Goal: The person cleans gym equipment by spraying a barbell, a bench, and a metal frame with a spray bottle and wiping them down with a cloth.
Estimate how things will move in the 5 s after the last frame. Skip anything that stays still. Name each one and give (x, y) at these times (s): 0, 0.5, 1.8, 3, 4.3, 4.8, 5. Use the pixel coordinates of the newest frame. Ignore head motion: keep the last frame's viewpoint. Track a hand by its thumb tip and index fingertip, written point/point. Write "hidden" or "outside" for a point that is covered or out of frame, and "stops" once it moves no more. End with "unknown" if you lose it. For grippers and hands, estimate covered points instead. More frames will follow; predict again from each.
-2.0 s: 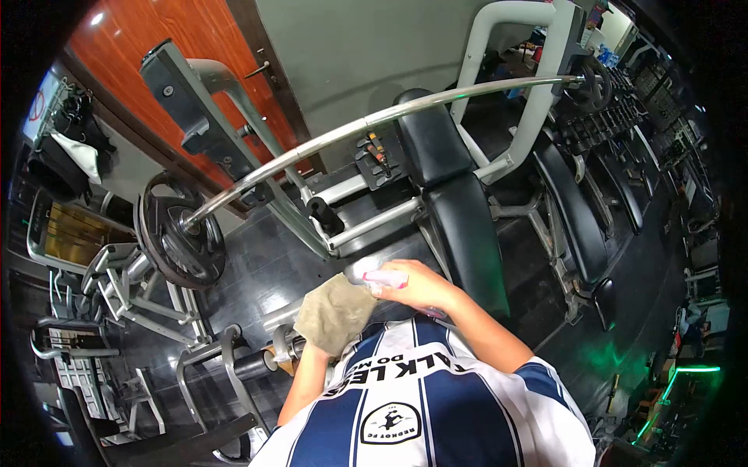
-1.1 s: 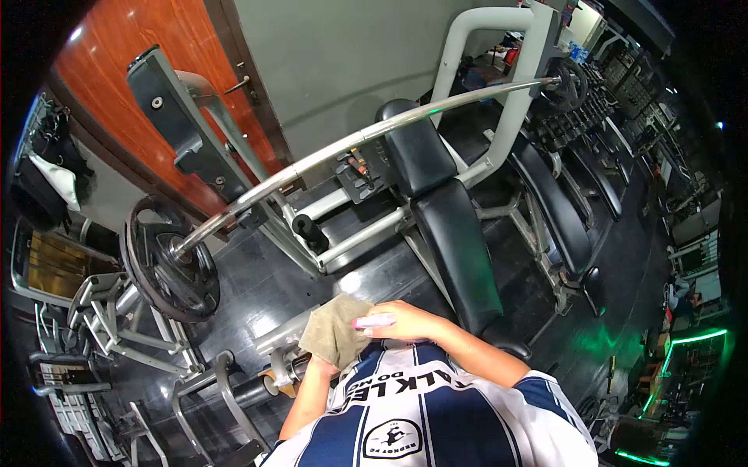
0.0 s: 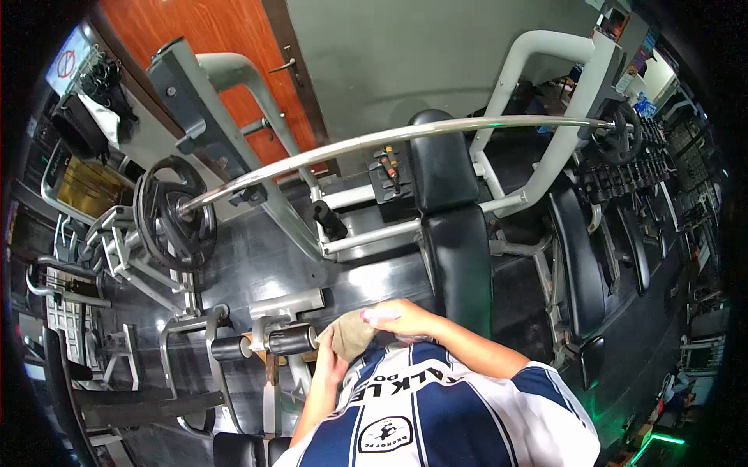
beige cleaning cloth: (349, 334) (346, 318) (365, 330) (358, 289) (350, 240) (370, 230) (389, 228)
clear spray bottle with pink nozzle: (381, 315) (413, 293) (421, 313) (394, 262) (404, 278) (411, 287) (410, 289)
left hand: (329, 323)/(345, 316) (323, 313)/(338, 306) (362, 328)/(365, 332) (348, 279)/(351, 285) (354, 245)/(349, 231) (378, 229)/(369, 231) (400, 232)/(394, 222)
right hand: (374, 321)/(366, 317) (398, 297)/(399, 291) (416, 306)/(415, 310) (389, 260)/(392, 264) (399, 277)/(402, 278) (405, 285)/(408, 287) (405, 286)/(408, 288)

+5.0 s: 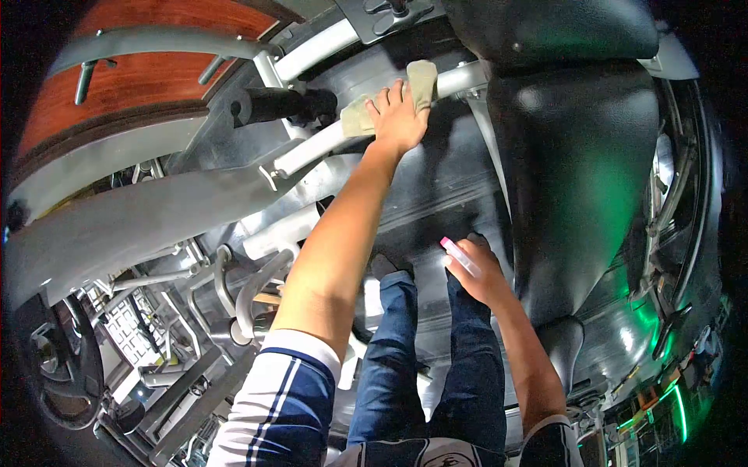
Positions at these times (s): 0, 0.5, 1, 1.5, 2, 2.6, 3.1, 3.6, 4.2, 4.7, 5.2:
beige cleaning cloth: (395, 96) (301, 146) (412, 109) (387, 221) (379, 262) (341, 231) (275, 189) (391, 102) (320, 118) (441, 87) (324, 182)
clear spray bottle with pink nozzle: (460, 258) (461, 250) (456, 227) (465, 201) (419, 207) (390, 255) (469, 247) (476, 178) (472, 178) stops
left hand: (425, 102)/(405, 79) (308, 157)/(297, 135) (402, 134)/(413, 93) (369, 214)/(376, 212) (355, 261)/(377, 253) (329, 230)/(334, 219) (282, 192)/(285, 197) (427, 121)/(410, 93) (343, 110)/(345, 115) (481, 96)/(471, 82) (317, 172)/(329, 168)
right hand: (446, 256)/(454, 251) (446, 248)/(449, 247) (440, 213)/(443, 212) (459, 171)/(458, 164) (398, 185)/(406, 188) (375, 255)/(383, 250) (433, 266)/(466, 202) (453, 179)/(480, 155) (447, 187)/(475, 155) (448, 186)/(477, 154) (451, 192)/(477, 157)

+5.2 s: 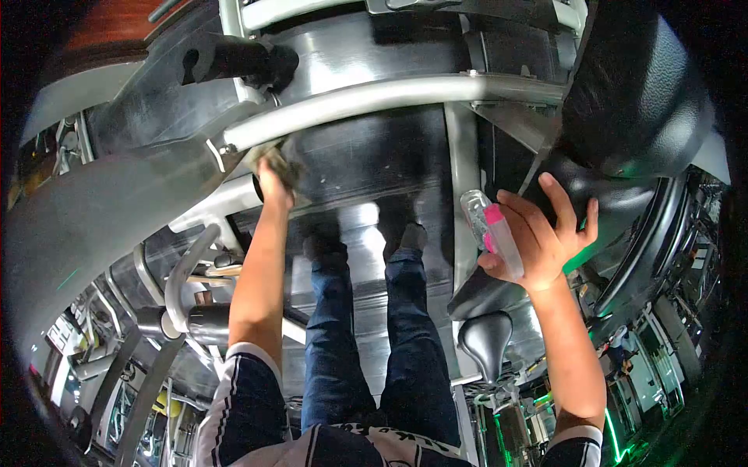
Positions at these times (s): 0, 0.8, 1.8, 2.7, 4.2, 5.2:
beige cleaning cloth: (276, 160) (423, 128) (212, 129) (282, 105) (462, 92) (373, 457)
clear spray bottle with pink nozzle: (496, 235) (496, 236) (494, 232) (497, 231) (500, 233) (475, 391)
left hand: (271, 149)/(283, 144) (380, 111)/(412, 98) (246, 143)/(219, 126) (295, 116)/(278, 94) (420, 113)/(450, 106) outside/(340, 448)
right hand: (480, 244)/(501, 206) (475, 250)/(500, 207) (478, 231)/(506, 202) (481, 224)/(504, 209) (492, 227)/(503, 206) (468, 403)/(480, 374)

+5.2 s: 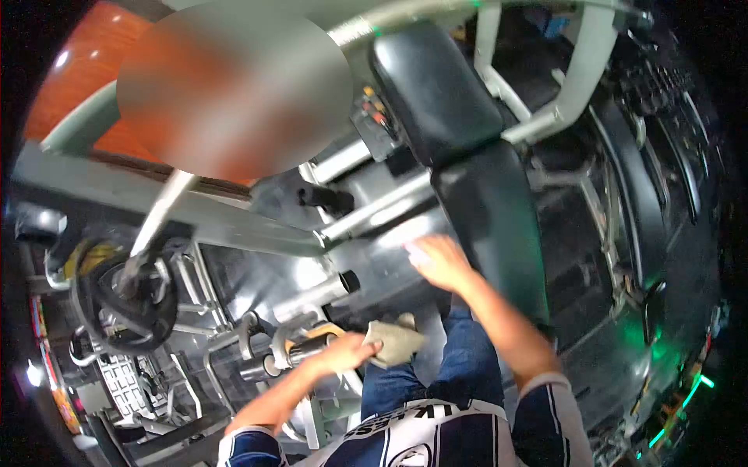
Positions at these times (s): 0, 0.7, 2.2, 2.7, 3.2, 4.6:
beige cleaning cloth: (393, 343) (251, 401) outside (366, 423) (310, 313) (186, 47)
clear spray bottle with pink nozzle: (417, 253) (415, 363) (513, 327) (529, 274) (531, 250) (557, 243)
left hand: (378, 341)/(373, 343) (207, 384)/(217, 378) (360, 449)/(386, 446) (370, 404)/(394, 370) (289, 291)/(328, 256) (271, 48)/(256, 4)
right hand: (415, 257)/(414, 244) (405, 372)/(408, 356) (501, 328)/(503, 318) (521, 263)/(517, 252) (531, 212)/(521, 200) (565, 196)/(550, 203)

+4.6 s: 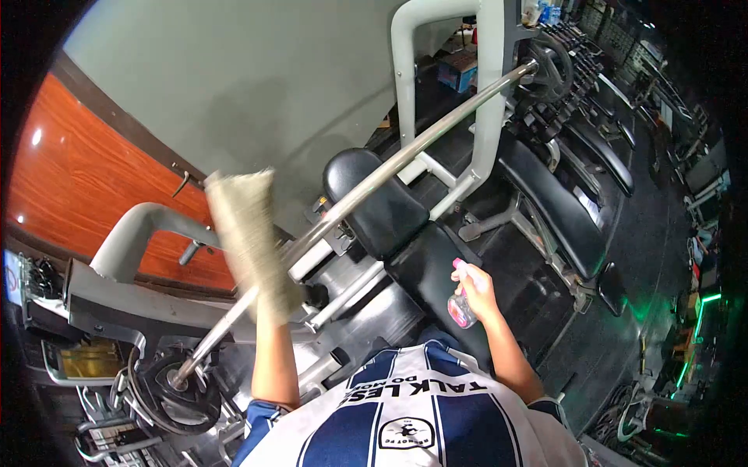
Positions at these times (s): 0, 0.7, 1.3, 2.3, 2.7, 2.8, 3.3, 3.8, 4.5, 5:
beige cleaning cloth: (249, 239) (369, 187) (349, 195) (404, 161) (409, 151) (406, 152) (383, 175) (346, 185) (317, 217) (333, 215)
clear spray bottle with pink nozzle: (462, 294) (481, 267) (490, 286) (493, 295) (502, 284) (500, 281) (503, 280) (500, 279) (492, 269) (498, 293)
left hand: (302, 246)/(280, 210) (377, 200)/(355, 195) (352, 172)/(342, 190) (424, 154)/(392, 161) (420, 158)/(390, 152) (415, 163)/(394, 147) (398, 138)/(387, 157) (341, 170)/(327, 190) (318, 204)/(301, 221) (345, 211)/(333, 203)
right hand: (458, 268)/(454, 273) (468, 246)/(463, 253) (476, 271)/(473, 276) (483, 289)/(484, 292) (493, 274)/(491, 277) (491, 272)/(489, 274) (494, 269)/(488, 271) (490, 267)/(488, 271) (481, 259)/(481, 262) (486, 281)/(479, 282)

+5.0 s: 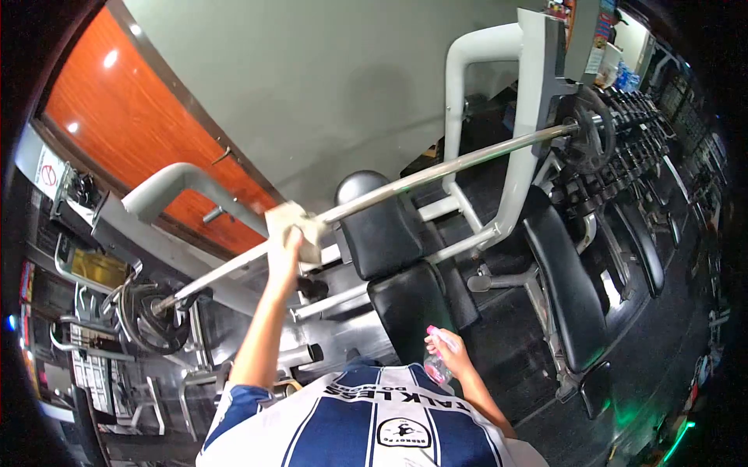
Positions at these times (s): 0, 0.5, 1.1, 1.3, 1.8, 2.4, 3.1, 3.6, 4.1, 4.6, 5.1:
beige cleaning cloth: (294, 229) (389, 334) (351, 340) (329, 349) (332, 383) (319, 390) (374, 422) (428, 427) (445, 372) (468, 326) (456, 345)
clear spray bottle with pink nozzle: (439, 351) (410, 348) (371, 350) (347, 361) (351, 403) (314, 422) (418, 448) (440, 447) (446, 405) (430, 338) (390, 241)
left hand: (300, 228)/(302, 219) (376, 327)/(387, 323) (341, 356)/(333, 353) (320, 353)/(312, 345) (324, 387)/(329, 375) (323, 383)/(316, 377) (368, 418)/(372, 405) (421, 442)/(435, 433) (423, 423)/(435, 393) (431, 360)/(447, 321) (407, 253)/(403, 234)
right hand: (431, 335)/(427, 334) (401, 349)/(392, 340) (360, 354)/(351, 342) (335, 364)/(329, 351) (340, 397)/(339, 386) (305, 426)/(307, 412) (407, 448)/(405, 434) (458, 445)/(449, 408) (443, 399)/(451, 374) (465, 348)/(481, 330) (472, 351)/(465, 345)

